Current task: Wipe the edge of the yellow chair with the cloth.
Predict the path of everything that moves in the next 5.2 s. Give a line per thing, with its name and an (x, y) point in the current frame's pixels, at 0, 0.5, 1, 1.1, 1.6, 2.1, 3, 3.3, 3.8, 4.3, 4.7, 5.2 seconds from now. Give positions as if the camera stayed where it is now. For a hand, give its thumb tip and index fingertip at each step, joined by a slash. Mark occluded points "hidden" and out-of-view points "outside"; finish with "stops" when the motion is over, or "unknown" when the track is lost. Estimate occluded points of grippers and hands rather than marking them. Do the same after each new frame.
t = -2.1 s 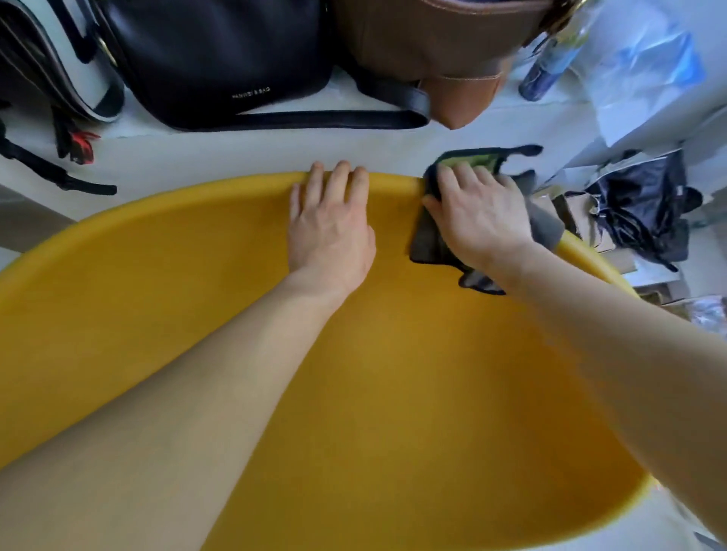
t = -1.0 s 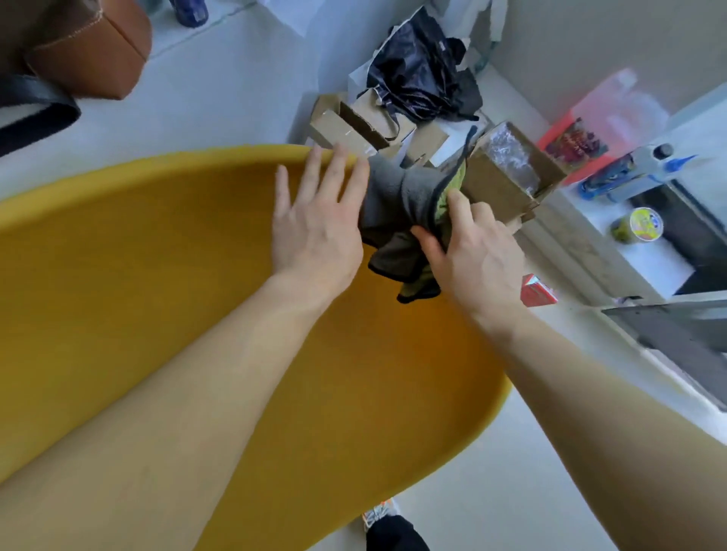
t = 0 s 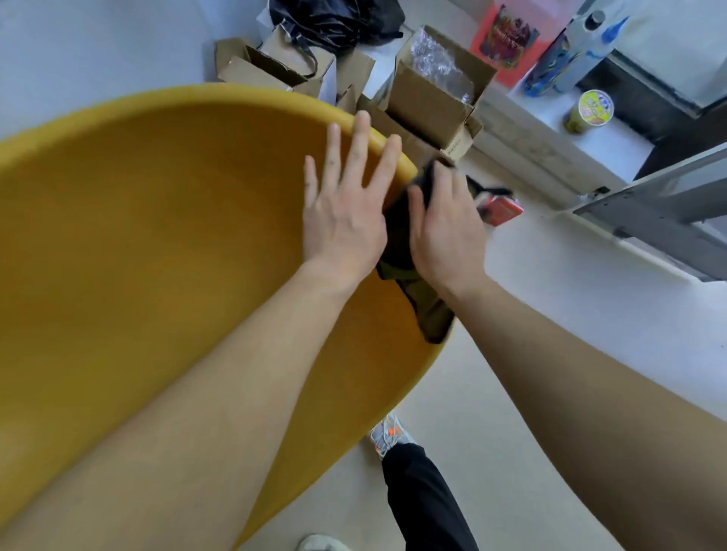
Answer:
green and gray cleaning cloth: (416, 241) (431, 328) (325, 447) (330, 446) (432, 310) (265, 506) (265, 497) (226, 537) (269, 495) outside outside outside
left hand: (371, 199)/(392, 130) (395, 325)/(395, 282) (297, 454)/(301, 428) (306, 449)/(309, 429) (406, 340)/(407, 328) (239, 512)/(239, 490) (291, 486)/(309, 474) (210, 541)/outside (273, 514)/(282, 493) outside outside outside
right hand: (415, 182)/(426, 168) (428, 329)/(458, 320) (340, 433)/(363, 435) (350, 428)/(364, 431) (437, 311)/(470, 283) (279, 484)/(297, 486) (273, 481)/(264, 452) (251, 513)/(250, 467) (263, 500)/(250, 471) (260, 522)/(258, 477) outside/(164, 524) outside/(178, 511)

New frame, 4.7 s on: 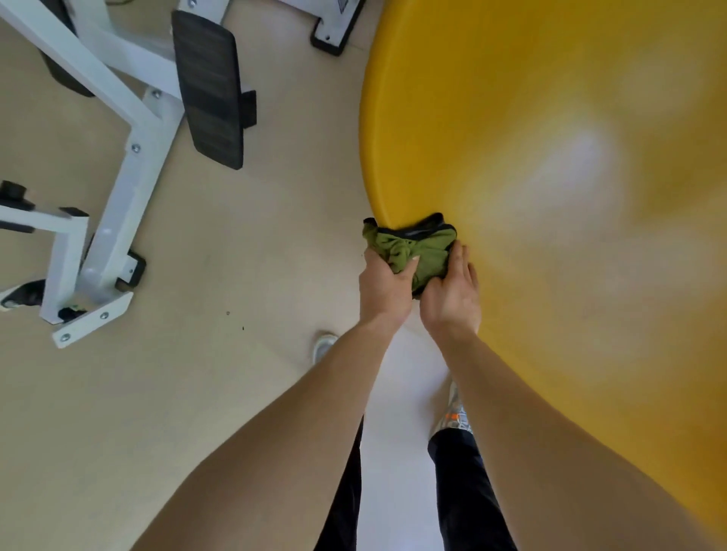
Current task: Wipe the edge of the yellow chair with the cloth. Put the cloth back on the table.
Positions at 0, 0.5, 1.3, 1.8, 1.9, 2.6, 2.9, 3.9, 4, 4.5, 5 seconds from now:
green and gray cleaning cloth: (411, 248) (391, 54) outside outside outside outside outside hidden hidden hidden hidden
left hand: (415, 255)/(388, 246) (406, 70)/(358, 20) outside outside outside outside outside unknown
right hand: (437, 278)/(459, 241) (431, 280)/(466, 250) (400, 158)/(432, 150) (402, 159)/(421, 153) (402, 161)/(430, 150) outside outside unknown

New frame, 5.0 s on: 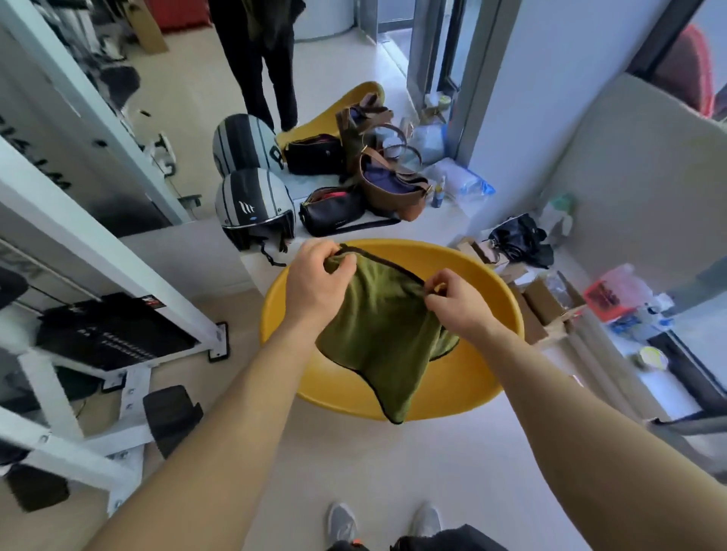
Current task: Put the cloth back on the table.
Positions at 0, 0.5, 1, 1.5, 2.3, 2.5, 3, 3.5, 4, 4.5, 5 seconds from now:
green and gray cleaning cloth: (384, 324) (458, 297) (488, 340) (444, 333) (442, 389) (439, 371) (473, 371) (573, 349) (559, 370) (571, 460) outside
left hand: (351, 253)/(343, 264) (405, 229)/(380, 242) (476, 301)/(460, 300) (388, 281)/(359, 283) (414, 358)/(429, 334) (426, 338)/(428, 328) (470, 321)/(461, 332) (472, 386)/(468, 381) (459, 386)/(453, 388) (518, 373)/(513, 366) outside
right hand: (429, 298)/(424, 291) (530, 302)/(527, 309) (486, 308)/(475, 277) (512, 295)/(511, 308) (444, 345)/(442, 339) (441, 343)/(441, 338) (484, 312)/(483, 305) (626, 286)/(618, 282) (648, 329)/(640, 321) outside/(716, 492) outside

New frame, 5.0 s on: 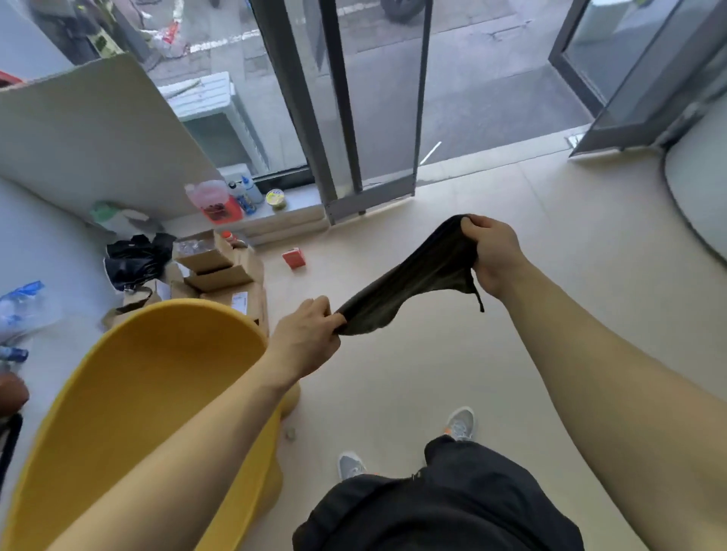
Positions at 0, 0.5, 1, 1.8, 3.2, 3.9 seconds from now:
green and gray cleaning cloth: (418, 273) (700, 252) outside outside outside outside
left hand: (335, 330)/(338, 321) (577, 248)/(576, 247) outside outside outside outside
right hand: (462, 223)/(451, 221) outside outside outside unknown

